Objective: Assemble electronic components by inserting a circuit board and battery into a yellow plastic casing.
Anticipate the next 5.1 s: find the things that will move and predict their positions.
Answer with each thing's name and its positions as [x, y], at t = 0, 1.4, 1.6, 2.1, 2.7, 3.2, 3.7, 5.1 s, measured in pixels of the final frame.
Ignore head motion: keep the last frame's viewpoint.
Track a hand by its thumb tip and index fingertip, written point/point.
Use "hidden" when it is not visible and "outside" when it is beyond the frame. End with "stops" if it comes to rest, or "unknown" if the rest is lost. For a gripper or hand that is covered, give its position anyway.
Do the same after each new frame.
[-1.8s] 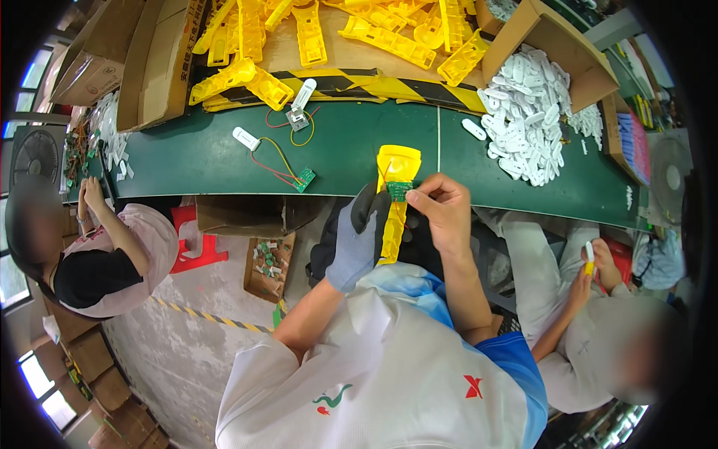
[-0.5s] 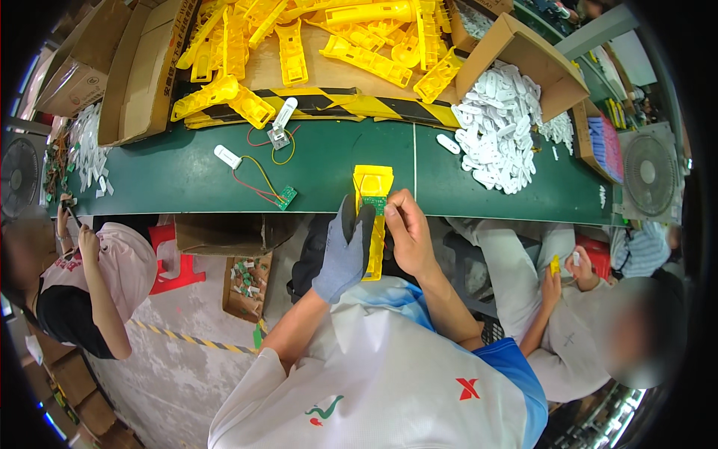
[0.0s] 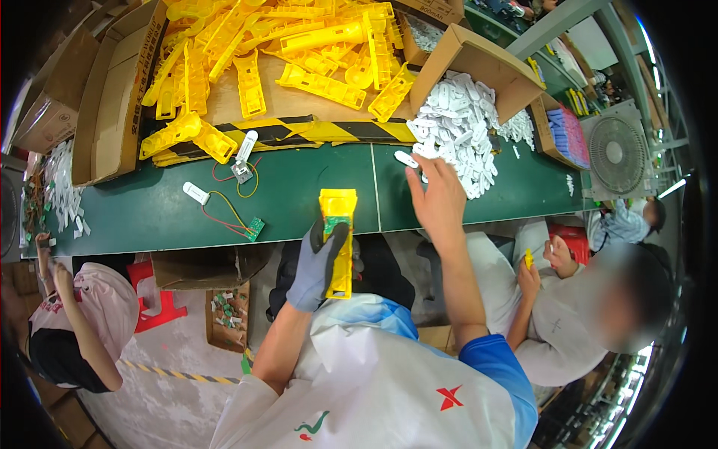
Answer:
yellow plastic casing: [339, 241] [346, 214] [350, 215] [349, 210] [351, 214] [357, 213] [510, 204] [522, 182]
green circuit board with wires: [335, 227] [344, 198] [349, 200] [349, 198] [352, 199] [360, 205] [515, 194] [525, 169]
small white plastic piece: [405, 159] [355, 196] [359, 198] [355, 197] [358, 199] [366, 205] hidden hidden
circuit board with wires and white tab: [241, 171] [241, 171] [241, 171] [241, 171] [241, 171] [241, 171] [241, 171] [334, 201]
left hand: [345, 226]/[347, 223] [341, 205]/[337, 184] [345, 205]/[342, 186] [346, 205]/[343, 191] [346, 207]/[348, 193] [355, 212]/[356, 197] [334, 226]/[320, 184] [326, 197]/[328, 182]
right hand: [413, 171]/[417, 162] [355, 208]/[355, 188] [359, 210]/[358, 185] [356, 214]/[356, 187] [361, 209]/[358, 188] [368, 220]/[369, 194] [496, 207]/[509, 192] [367, 209]/[361, 191]

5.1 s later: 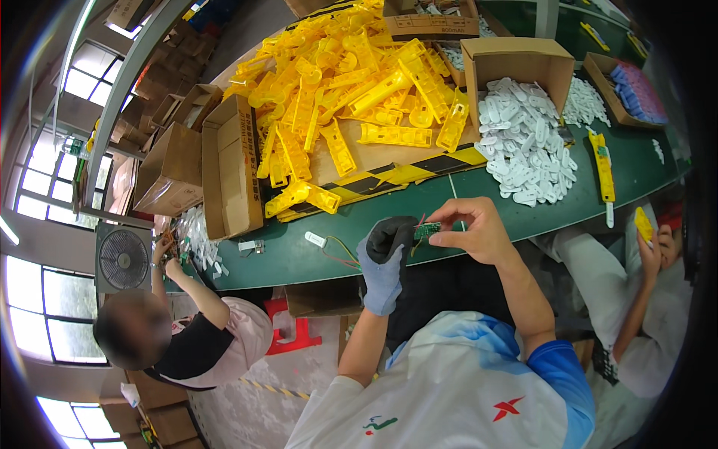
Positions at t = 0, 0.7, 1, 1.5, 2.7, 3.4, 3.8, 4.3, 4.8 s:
circuit board with wires and white tab: [426, 231] [433, 221] [439, 227] [376, 335] hidden hidden hidden hidden hidden
green circuit board with wires and white tab: [363, 262] [363, 262] [363, 262] [363, 262] [365, 265] [426, 273] [421, 248] [406, 243] [385, 213]
left hand: [405, 231]/[405, 219] [416, 227]/[412, 214] [419, 242]/[409, 225] [362, 360]/[350, 353] [336, 302]/[330, 292] [358, 264]/[369, 255] [353, 259]/[356, 244] [368, 213]/[364, 201] [393, 227]/[383, 209]
right hand: [433, 235]/[428, 221] [445, 218]/[438, 215] [445, 226]/[441, 222] [388, 306]/[380, 301] [372, 271]/[358, 257] [438, 272]/[417, 271] [430, 239]/[410, 239] [415, 250]/[403, 234] [423, 227]/[414, 198]

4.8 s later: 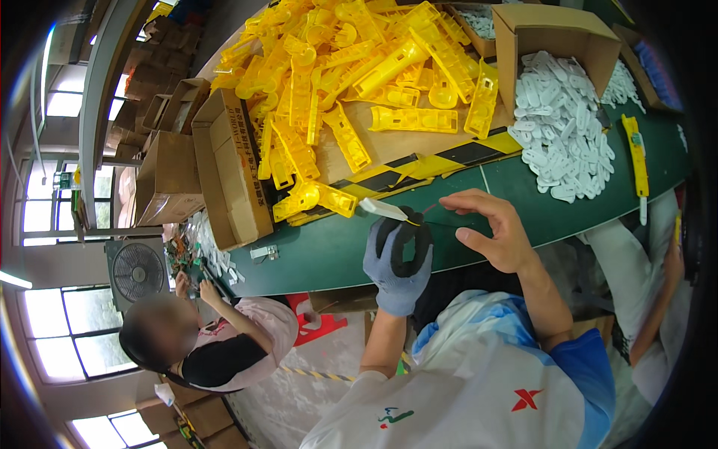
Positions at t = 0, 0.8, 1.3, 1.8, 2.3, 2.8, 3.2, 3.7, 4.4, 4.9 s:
green circuit board with wires and white tab: [411, 221] [437, 221] [438, 228] [472, 223] [482, 221] [454, 230] [445, 227] [466, 204] [476, 194] [477, 194]
yellow plastic casing: [295, 202] [295, 202] [295, 202] [295, 202] [295, 202] [286, 190] [290, 209] [451, 208] [470, 209] [473, 212]
left hand: [421, 236]/[409, 220] [351, 276]/[343, 261] [433, 236]/[428, 226] [455, 239]/[451, 220] [317, 218]/[291, 199] [300, 201]/[281, 188] [304, 210]/[277, 200] [439, 186]/[440, 170] [453, 193]/[469, 185] [456, 196]/[474, 194]
right hand: [456, 240]/[444, 204] [437, 237]/[421, 210] [490, 191]/[493, 150] [480, 225]/[477, 216] [490, 225]/[490, 217] [465, 231]/[464, 224] [456, 230]/[455, 222] [476, 205]/[473, 202] [487, 194]/[484, 191] [488, 195]/[491, 197]

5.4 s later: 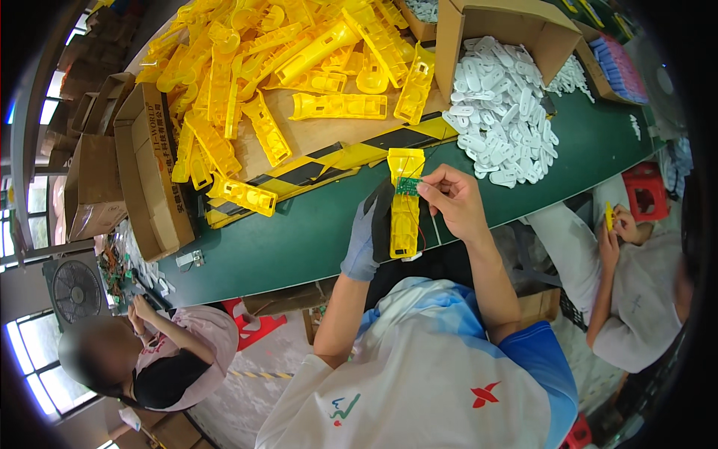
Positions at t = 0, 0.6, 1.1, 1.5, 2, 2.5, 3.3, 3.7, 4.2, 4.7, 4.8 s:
green circuit board with wires and white tab: [408, 186] [396, 192] [396, 188] [395, 186] [388, 191] [399, 195] [408, 190] [407, 193] [413, 192] stops
small white plastic piece: hidden hidden hidden hidden hidden [514, 170] [428, 209] [428, 197] [427, 188] stops
left hand: [388, 189]/[402, 183] [388, 194]/[397, 189] [398, 190]/[401, 184] [395, 188]/[400, 183] [392, 195]/[384, 178] [400, 195]/[388, 168] [406, 193]/[404, 168] [407, 199]/[404, 169] [409, 202]/[404, 174] [416, 209]/[405, 184] [416, 207]/[406, 183]
right hand: [421, 187]/[425, 190] [407, 193]/[410, 184] [409, 186]/[413, 187] [410, 188]/[410, 176] [408, 194]/[405, 180] [513, 180]/[514, 171] [434, 202]/[434, 196] [427, 207]/[427, 192] [425, 206]/[423, 175] [427, 211]/[420, 182] [425, 210]/[419, 182]

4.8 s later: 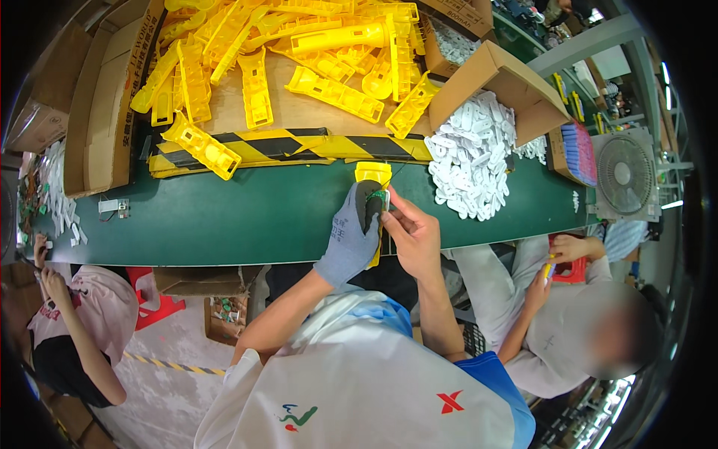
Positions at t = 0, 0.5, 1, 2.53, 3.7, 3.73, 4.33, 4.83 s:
green circuit board with wires and white tab: [379, 199] [381, 202] [410, 209] hidden hidden hidden hidden hidden
yellow plastic casing: [375, 214] [374, 218] [409, 216] hidden hidden hidden hidden hidden
circuit board with wires and white tab: [123, 208] [123, 208] [123, 208] [157, 230] [344, 172] stops
green circuit board with wires and white tab: hidden hidden hidden [122, 215] [360, 193] [360, 195] [380, 207] [375, 219]
left hand: [377, 213]/[374, 188] [372, 216]/[377, 197] [412, 228]/[414, 196] [151, 229]/[129, 214] [313, 240]/[339, 217] [314, 244]/[338, 218] [278, 234]/[311, 218] [269, 252]/[253, 225]
right hand: [383, 218]/[385, 191] [384, 218]/[386, 194] [403, 251]/[433, 197] [483, 211]/[484, 204] [358, 219]/[362, 198] [360, 218]/[364, 198] [387, 208]/[376, 196] [387, 221]/[383, 209]

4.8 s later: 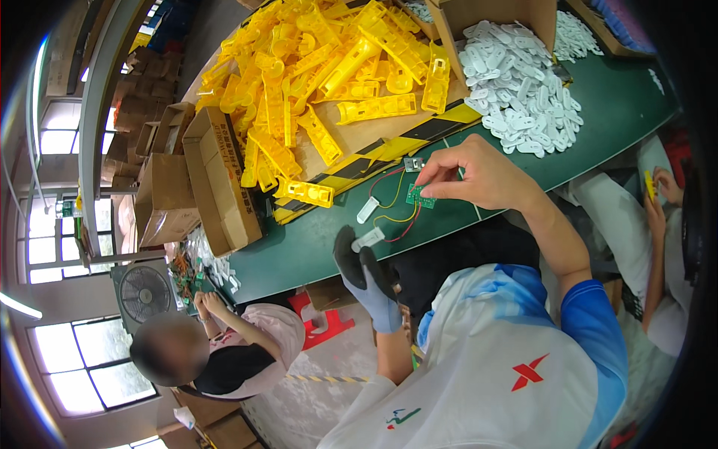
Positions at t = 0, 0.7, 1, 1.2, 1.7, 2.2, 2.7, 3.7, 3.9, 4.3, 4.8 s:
yellow plastic casing: [305, 193] [305, 193] [305, 193] [305, 193] [305, 193] [303, 199] [386, 218] [427, 211] stops
green circuit board with wires and white tab: [421, 195] [411, 198] [422, 197] [426, 204] [425, 217] [436, 189] [415, 199] [422, 197] [420, 195] [415, 205] [418, 200]
left hand: [365, 249]/[350, 233] [404, 214]/[404, 201] [407, 208]/[421, 198] [411, 224]/[416, 201] [398, 221]/[378, 195] [308, 195]/[284, 201] [366, 232]/[362, 192] [406, 206]/[413, 192] [418, 208]/[416, 192] [411, 218]/[406, 203] [413, 214]/[409, 196]
right hand: [431, 192]/[426, 184] [423, 205]/[410, 190] [439, 201]/[428, 188] [444, 205]/[436, 193] [439, 216]/[433, 208] [447, 193]/[442, 182] [428, 195]/[421, 185] [432, 194]/[427, 184] [428, 195]/[425, 180] [422, 201]/[425, 203] [428, 198]/[432, 200]

